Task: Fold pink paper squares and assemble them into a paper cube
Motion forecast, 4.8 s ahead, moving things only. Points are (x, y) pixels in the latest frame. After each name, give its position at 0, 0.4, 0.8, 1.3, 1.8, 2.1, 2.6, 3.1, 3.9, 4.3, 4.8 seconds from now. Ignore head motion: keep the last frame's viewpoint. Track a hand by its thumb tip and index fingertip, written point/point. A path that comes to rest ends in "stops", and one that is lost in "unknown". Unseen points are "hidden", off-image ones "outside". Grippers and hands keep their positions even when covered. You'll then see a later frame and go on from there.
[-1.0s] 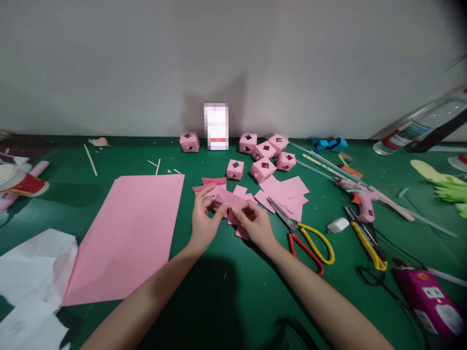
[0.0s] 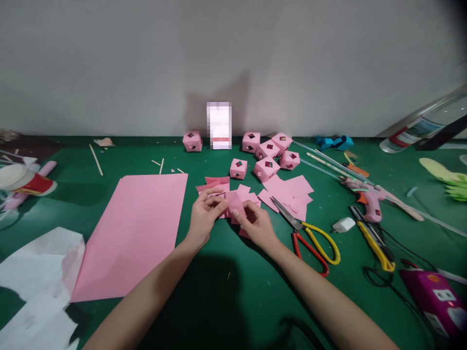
folded pink paper piece: (234, 202) (236, 206) (236, 206) (236, 206) (235, 208) (235, 209) (236, 214) (235, 216) (234, 220) (236, 221) (237, 223)
left hand: (229, 202)/(222, 192) (233, 205)/(229, 195) (234, 206)/(228, 198) (234, 205)/(229, 195) (233, 205)/(229, 200) (233, 206)/(229, 201) (232, 203)/(231, 203) (231, 206)/(229, 207) (231, 205)/(229, 198) (232, 206)/(230, 191) (232, 208)/(233, 191)

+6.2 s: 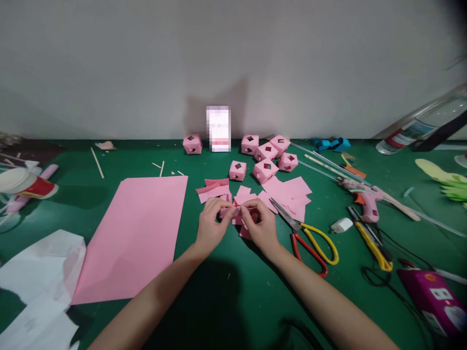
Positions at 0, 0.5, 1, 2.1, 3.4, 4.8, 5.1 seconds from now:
folded pink paper piece: (210, 193) (210, 193) (210, 193) (210, 193) (220, 197) (234, 208) (237, 207)
left hand: (235, 208)/(234, 211) (235, 211)/(234, 214) (229, 209)/(229, 210) (231, 210)/(232, 214) (214, 197)/(210, 186) (234, 213)/(232, 199) (235, 212)/(236, 200)
right hand: (244, 208)/(242, 209) (243, 208)/(242, 210) (251, 202)/(250, 204) (251, 203)/(249, 207) (258, 203)/(253, 200) (244, 205)/(246, 222) (245, 205)/(243, 220)

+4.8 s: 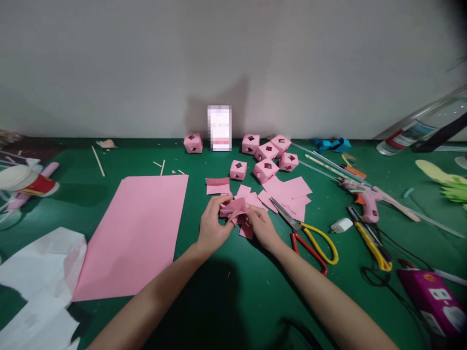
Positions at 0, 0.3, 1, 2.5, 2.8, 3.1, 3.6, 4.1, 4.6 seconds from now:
folded pink paper piece: (234, 207) (238, 206) (236, 208) (229, 214) (229, 215) (233, 210) (236, 209) (236, 211) (236, 213)
left hand: (235, 212)/(232, 198) (235, 211)/(236, 199) (239, 213)/(239, 194) (226, 211)/(232, 204) (227, 212)/(228, 199) (222, 202)/(226, 200) (228, 204)/(229, 209) (230, 205)/(232, 208) (237, 213)/(238, 210)
right hand: (245, 204)/(246, 221) (245, 205)/(243, 219) (245, 201)/(246, 219) (233, 217)/(233, 210) (231, 221)/(234, 215) (236, 212)/(239, 211) (236, 212)/(239, 212) (233, 218)/(235, 214) (240, 209)/(240, 207)

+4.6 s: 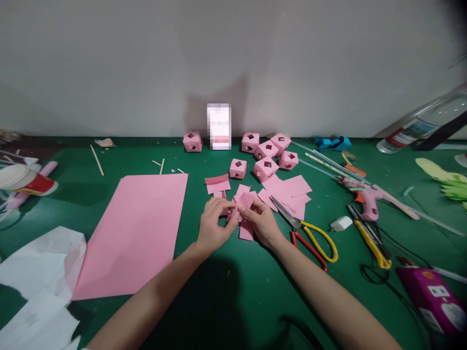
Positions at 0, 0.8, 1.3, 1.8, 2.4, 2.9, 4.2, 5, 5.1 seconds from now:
folded pink paper piece: (236, 212) (240, 207) (240, 206) (240, 206) (240, 207) (236, 208) (230, 205) (231, 207) (230, 200)
left hand: (237, 212)/(237, 209) (232, 208)/(234, 204) (233, 207)/(233, 209) (233, 207)/(233, 209) (232, 208)/(230, 211) (229, 207)/(227, 212) (236, 211)/(230, 218) (237, 213)/(233, 214) (232, 206)/(229, 208)
right hand: (240, 208)/(240, 206) (235, 211)/(234, 208) (239, 209)/(237, 207) (238, 208)/(237, 206) (236, 209)/(234, 210) (238, 208)/(240, 216) (238, 210)/(240, 212) (245, 204)/(243, 216) (241, 207)/(242, 216)

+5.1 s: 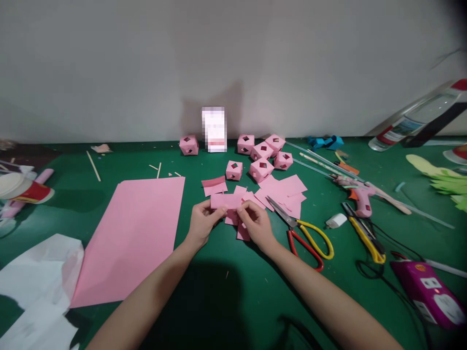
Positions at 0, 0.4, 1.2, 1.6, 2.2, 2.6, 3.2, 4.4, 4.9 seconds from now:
folded pink paper piece: (226, 202) (235, 207) (234, 207) (226, 200) (220, 196) (220, 196) (227, 200) stops
left hand: (228, 207)/(226, 209) (232, 210)/(228, 215) (234, 213)/(230, 213) (225, 205)/(222, 207) (222, 201)/(217, 205) (222, 201)/(218, 205) (227, 205)/(222, 210) stops
right hand: (238, 208)/(238, 218) (233, 216)/(231, 216) (234, 216)/(234, 216) (234, 215)/(236, 215) (237, 211)/(238, 213) (238, 211)/(239, 214) (236, 214)/(239, 215) (236, 211)/(239, 212) (239, 212)/(239, 203)

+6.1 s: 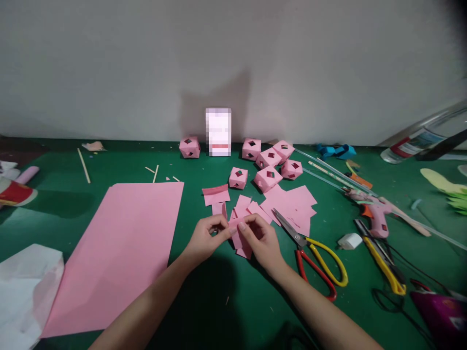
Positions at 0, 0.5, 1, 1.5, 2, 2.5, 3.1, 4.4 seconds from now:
left hand: (236, 228)/(227, 236) (236, 228)/(233, 230) (237, 228)/(230, 232) (234, 225)/(232, 231) (232, 225)/(229, 231) (236, 233)/(236, 237) (236, 230)/(237, 232) (230, 227)/(231, 230)

